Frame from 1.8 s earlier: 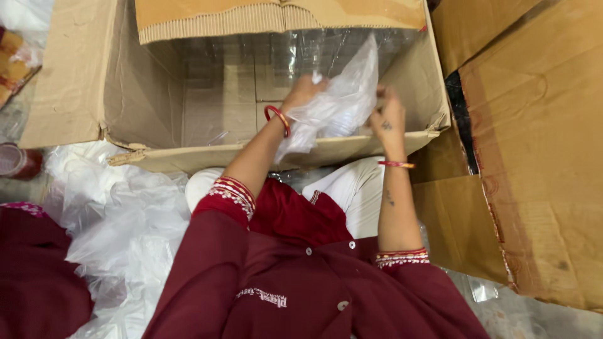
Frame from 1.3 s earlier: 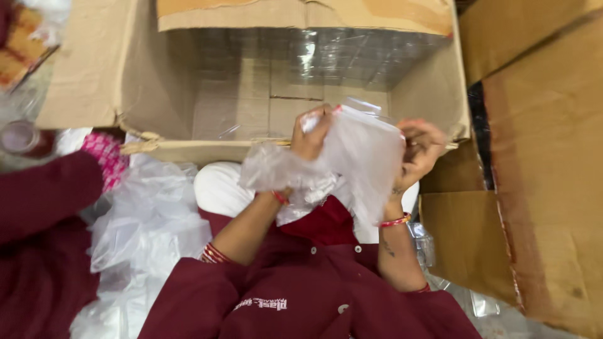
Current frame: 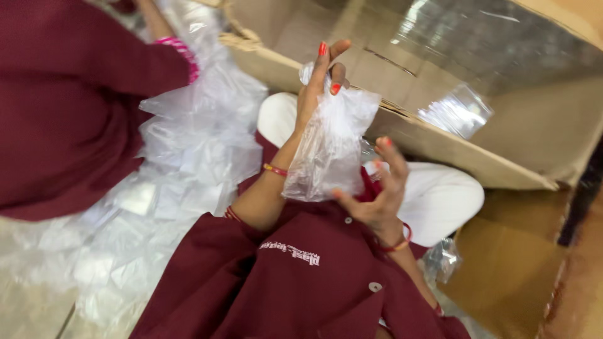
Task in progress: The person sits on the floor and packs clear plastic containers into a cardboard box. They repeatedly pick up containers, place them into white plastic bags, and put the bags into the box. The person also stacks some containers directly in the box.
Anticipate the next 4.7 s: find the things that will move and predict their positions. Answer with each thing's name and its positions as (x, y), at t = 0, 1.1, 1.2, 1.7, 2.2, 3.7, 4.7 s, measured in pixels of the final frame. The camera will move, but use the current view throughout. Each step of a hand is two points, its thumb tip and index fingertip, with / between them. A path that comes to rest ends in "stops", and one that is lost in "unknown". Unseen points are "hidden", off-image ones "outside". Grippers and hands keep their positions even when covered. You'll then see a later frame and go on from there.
bunch of thin plastic bags: (330, 143) (355, 170) (358, 157) (367, 114) (371, 142) (304, 138) (358, 142)
translucent plastic bag: hidden (434, 168) (446, 142) (433, 97) (451, 94) hidden hidden
left hand: (323, 52)/(350, 47) (421, 113)/(424, 125) (431, 96)/(438, 103) (424, 85)/(430, 74) (418, 91)/(427, 87) (291, 65)/(324, 66) (375, 124)/(382, 114)
right hand: (335, 185)/(381, 159) (507, 165)/(494, 157) (505, 144)/(511, 134) (455, 122)/(457, 113) (492, 119)/(495, 113) (311, 153)/(322, 123) (391, 138)/(396, 137)

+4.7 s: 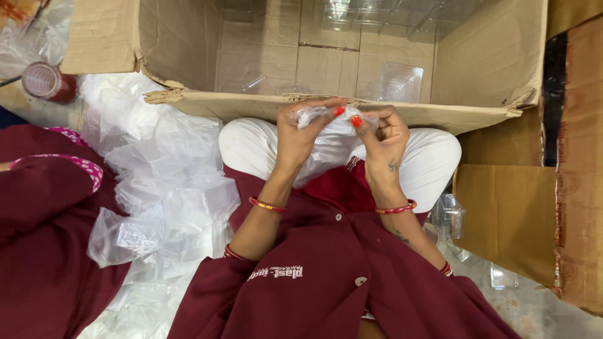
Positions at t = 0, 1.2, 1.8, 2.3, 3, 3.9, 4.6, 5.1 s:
bunch of thin plastic bags: (328, 137) (351, 104) (363, 119) (290, 200) (201, 128) (325, 157) (321, 128) (323, 132)
translucent plastic bag: hidden (418, 77) (402, 56) (327, 133) (224, 202) hidden hidden hidden
clear plastic container: (400, 83) hidden hidden (341, 58) hidden hidden hidden hidden
left hand: (336, 114)/(339, 102) (387, 45)/(389, 46) (389, 73)/(382, 67) (295, 71)/(309, 88) (119, 90)/(136, 69) (335, 100)/(330, 70) (320, 73)/(317, 70) (342, 67)/(341, 66)
right hand: (357, 121)/(363, 117) (440, 57)/(445, 27) (413, 82)/(405, 76) (387, 74)/(395, 57) (226, 145)/(215, 158) (351, 103)/(355, 89) (355, 75)/(351, 67) unknown

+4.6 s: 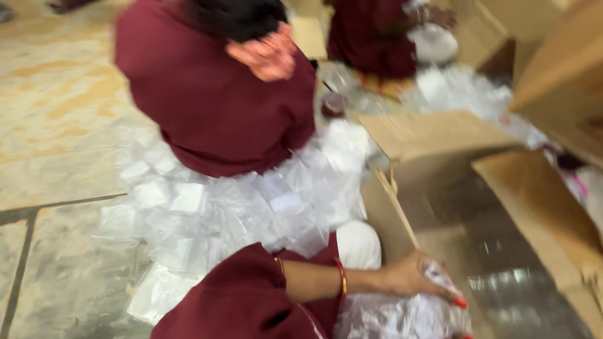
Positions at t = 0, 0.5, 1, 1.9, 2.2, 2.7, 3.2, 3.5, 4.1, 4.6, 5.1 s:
bunch of thin plastic bags: (396, 317) (394, 321) outside outside outside hidden hidden hidden hidden (365, 300) (352, 300)
left hand: (454, 302)/(452, 297) (466, 321)/(461, 318) outside outside outside (421, 290)/(437, 295) (374, 289)/(392, 290) (368, 303)/(384, 301) (364, 300)/(386, 294) (366, 296)/(373, 294) (372, 280)/(363, 287)

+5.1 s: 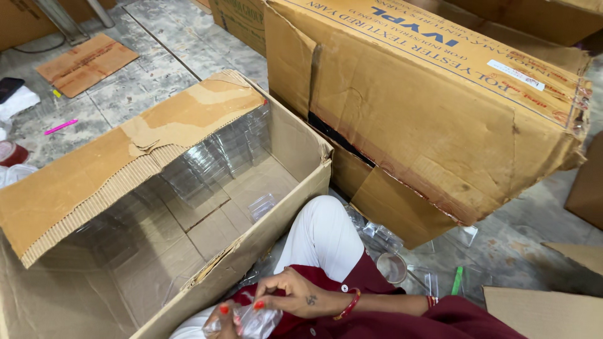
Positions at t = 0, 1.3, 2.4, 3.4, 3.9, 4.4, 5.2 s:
bunch of thin plastic bags: (247, 321) (233, 268) hidden hidden hidden hidden hidden
translucent plastic bag: hidden hidden hidden (225, 323) (233, 324) (260, 329) (286, 236)
left hand: (224, 297)/(236, 297) (245, 221)/(249, 220) (185, 325)/(181, 303) (218, 312)/(205, 290) (216, 318)/(212, 305) (236, 300)/(238, 299) (242, 241)/(249, 258)
right hand: (262, 302)/(260, 304) (272, 198)/(260, 198) outside (242, 302)/(244, 295) (242, 302)/(234, 298) (259, 291)/(261, 290) (298, 189)/(287, 197)

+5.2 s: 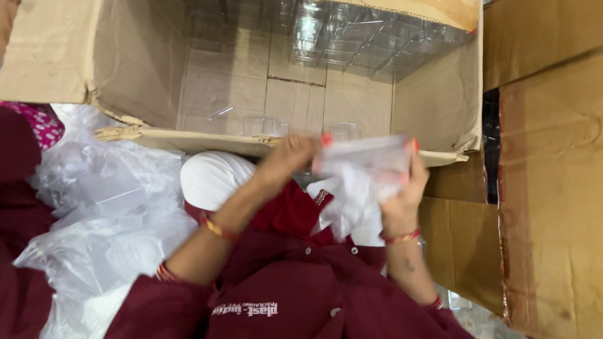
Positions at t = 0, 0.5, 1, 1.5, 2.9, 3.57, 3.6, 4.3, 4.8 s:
translucent plastic bag: (360, 181) (345, 44) (333, 48) (249, 184) hidden hidden hidden hidden hidden
stack of clear plastic containers: hidden hidden hidden hidden (337, 36) (337, 36) (337, 36) (337, 36) (348, 44)
left hand: (326, 149)/(316, 167) (331, 11)/(328, 21) (317, 3)/(327, 10) (209, 147)/(224, 149) (284, 67)/(285, 49) (308, 76)/(306, 45) (309, 76)/(308, 45) (316, 81)/(308, 55) (320, 77)/(319, 50)
right hand: (406, 152)/(391, 150) (373, 24)/(374, 8) (360, 25)/(348, 16) (289, 151)/(283, 127) (388, 108)/(388, 92) (352, 80)/(351, 40) (353, 81)/(350, 41) (358, 79)/(355, 40) (362, 70)/(359, 46)

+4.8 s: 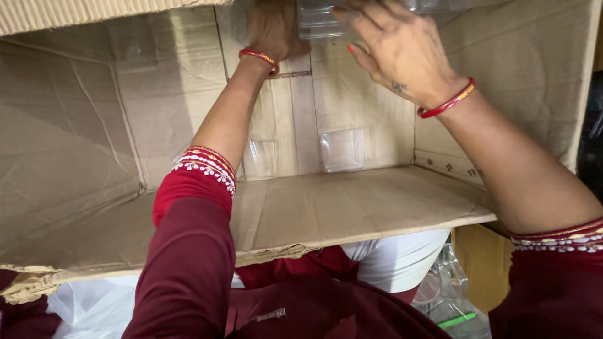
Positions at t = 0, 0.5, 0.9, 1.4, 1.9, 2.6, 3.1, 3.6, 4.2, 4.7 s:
stack of clear plastic containers: (320, 21) (318, 18) (321, 40) (356, 121) (369, 153) (369, 156) (369, 156) (369, 156) (360, 122) (362, 121)
clear plastic container: hidden hidden hidden (253, 43) (253, 43) (261, 21) (254, 37) (387, 130) (385, 79) (391, 66)
right hand: (355, 53)/(341, 14) (353, 62)/(337, 13) (348, 61)/(339, 34) (364, 138)/(340, 65) (381, 161)/(351, 100) (379, 119)/(356, 66) (420, 32)/outside (450, 91)/(449, 28) (472, 71)/(400, 66) (490, 91)/(442, 57)

